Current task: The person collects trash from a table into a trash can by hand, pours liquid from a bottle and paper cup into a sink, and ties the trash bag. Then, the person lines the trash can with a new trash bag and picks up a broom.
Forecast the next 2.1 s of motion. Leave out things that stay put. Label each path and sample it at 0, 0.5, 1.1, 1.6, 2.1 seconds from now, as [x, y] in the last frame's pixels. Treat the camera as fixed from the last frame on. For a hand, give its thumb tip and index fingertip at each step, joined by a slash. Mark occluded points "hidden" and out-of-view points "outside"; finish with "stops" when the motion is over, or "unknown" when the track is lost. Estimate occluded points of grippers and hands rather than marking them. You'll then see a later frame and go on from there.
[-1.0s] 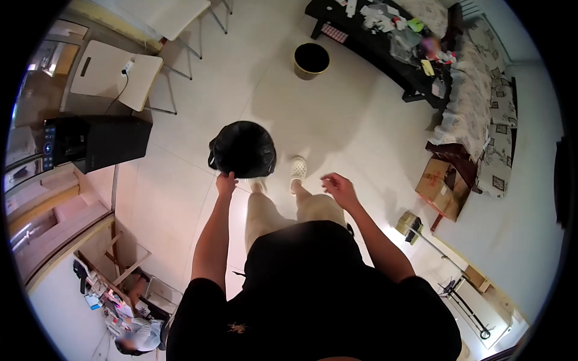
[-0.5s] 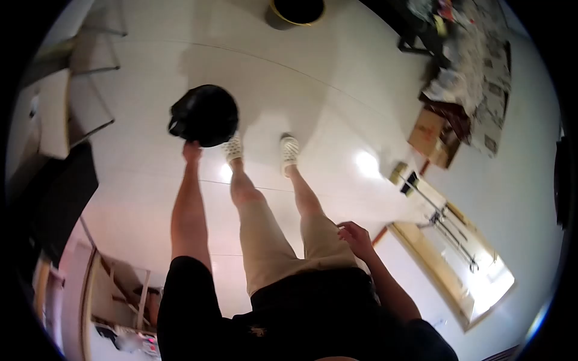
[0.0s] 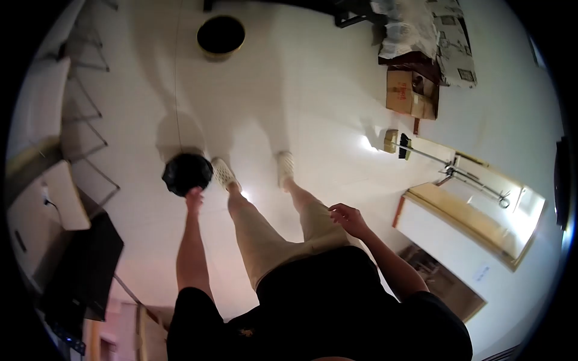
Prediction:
olive long-handled broom and dustpan set: [406, 148] [406, 148] [406, 148] [405, 142] [413, 188]
left hand: [197, 187]/[199, 189] [344, 154]/[338, 148] [448, 175]/[444, 169] [441, 164]/[439, 164] [441, 212]/[440, 207]
right hand: [333, 214]/[331, 210] [416, 208]/[413, 204] [440, 223]/[437, 220] [448, 226]/[446, 224] [454, 237]/[453, 231]

